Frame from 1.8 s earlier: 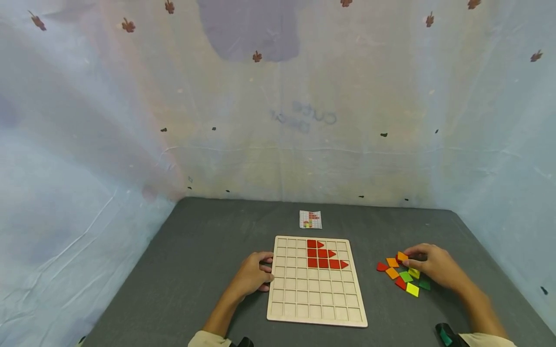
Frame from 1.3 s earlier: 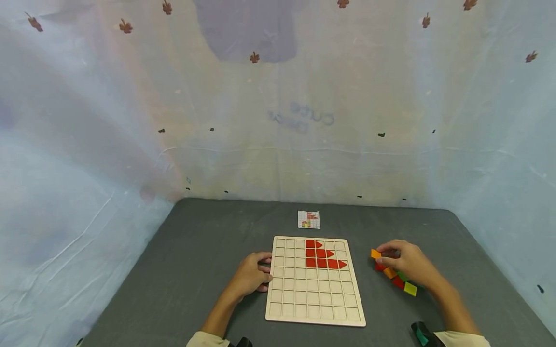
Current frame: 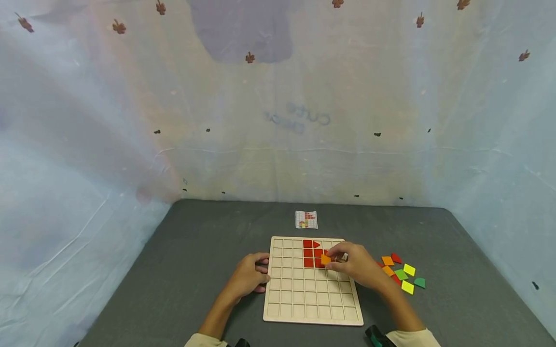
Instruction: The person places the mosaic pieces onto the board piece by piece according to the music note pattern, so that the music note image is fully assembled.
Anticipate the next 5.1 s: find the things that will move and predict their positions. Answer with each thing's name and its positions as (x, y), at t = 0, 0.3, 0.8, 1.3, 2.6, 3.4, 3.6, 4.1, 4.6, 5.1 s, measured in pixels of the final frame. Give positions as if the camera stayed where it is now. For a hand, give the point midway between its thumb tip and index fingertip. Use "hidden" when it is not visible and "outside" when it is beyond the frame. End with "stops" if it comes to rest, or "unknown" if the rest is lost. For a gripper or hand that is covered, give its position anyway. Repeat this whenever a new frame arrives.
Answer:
orange square tile: (326, 259) (322, 263) (314, 269) (311, 272) stops
right hand: (323, 263) (319, 267) (312, 274) (309, 276) (314, 272) (355, 254) (365, 254) (387, 259) (396, 270) (398, 272)

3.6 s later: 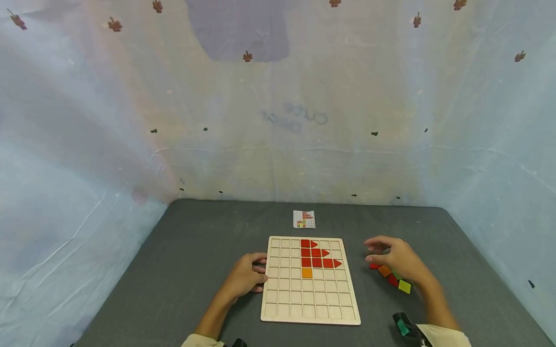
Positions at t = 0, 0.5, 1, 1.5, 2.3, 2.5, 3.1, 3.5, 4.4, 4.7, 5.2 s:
light green square tile: (398, 274) (398, 274) (398, 274) (396, 270) (389, 260) (380, 260) (354, 260) (337, 265) (314, 279) (310, 282) (309, 284)
right hand: (362, 253) (385, 259) (393, 269) (395, 271) (387, 264) (379, 264) (352, 265) (336, 270) (312, 283) (309, 286) (309, 287)

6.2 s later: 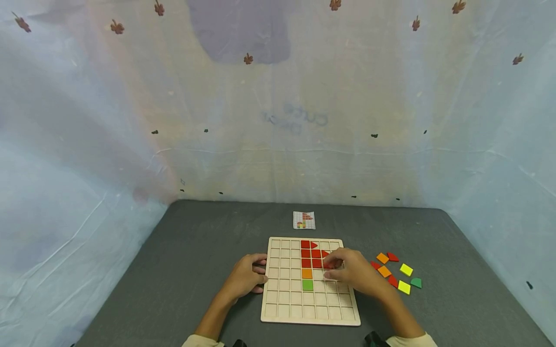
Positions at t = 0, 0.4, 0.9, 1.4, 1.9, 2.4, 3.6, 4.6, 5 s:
orange square tile: (382, 258) (382, 258) (382, 258) (382, 258) (382, 258) (384, 261) (359, 257) (330, 268) (319, 277)
right hand: (321, 272) (338, 259) (356, 252) (371, 253) (378, 259) (380, 262) (355, 260) (325, 271) (314, 279)

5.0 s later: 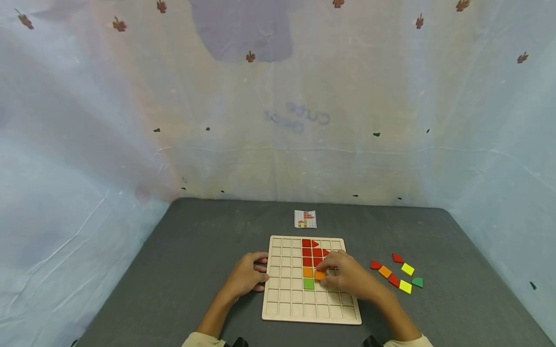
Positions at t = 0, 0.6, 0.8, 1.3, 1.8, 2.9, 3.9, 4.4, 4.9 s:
orange square tile: (321, 276) (311, 287) (310, 291) (309, 296) stops
right hand: (315, 278) (306, 289) (303, 294) (302, 299) (302, 299) (336, 264) (366, 261) (368, 265) (367, 267)

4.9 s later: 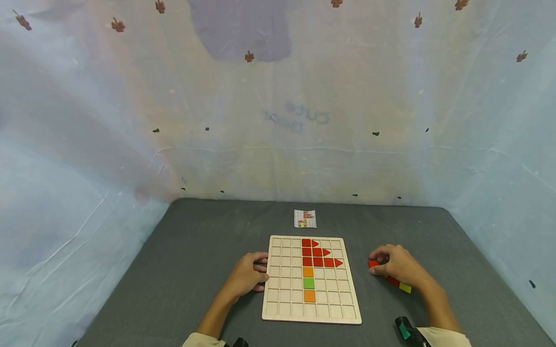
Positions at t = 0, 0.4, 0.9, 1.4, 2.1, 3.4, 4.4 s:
red quarter-circle tile: (374, 264) (372, 263) (370, 261) (365, 259) (333, 267) (311, 301) (309, 308)
right hand: (367, 267) (366, 268) (364, 265) (359, 264) (327, 272) (304, 310) (302, 310)

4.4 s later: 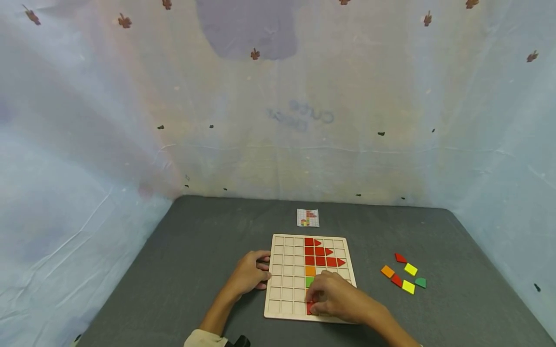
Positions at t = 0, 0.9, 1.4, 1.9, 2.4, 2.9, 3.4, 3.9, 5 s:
yellow square tile: (411, 269) (411, 269) (411, 269) (411, 269) (411, 269) (411, 269) (411, 268) (412, 267) (361, 265)
right hand: (304, 309) (321, 285) (351, 263) (378, 257) (394, 259) (403, 267) (408, 269) (408, 269) (358, 268)

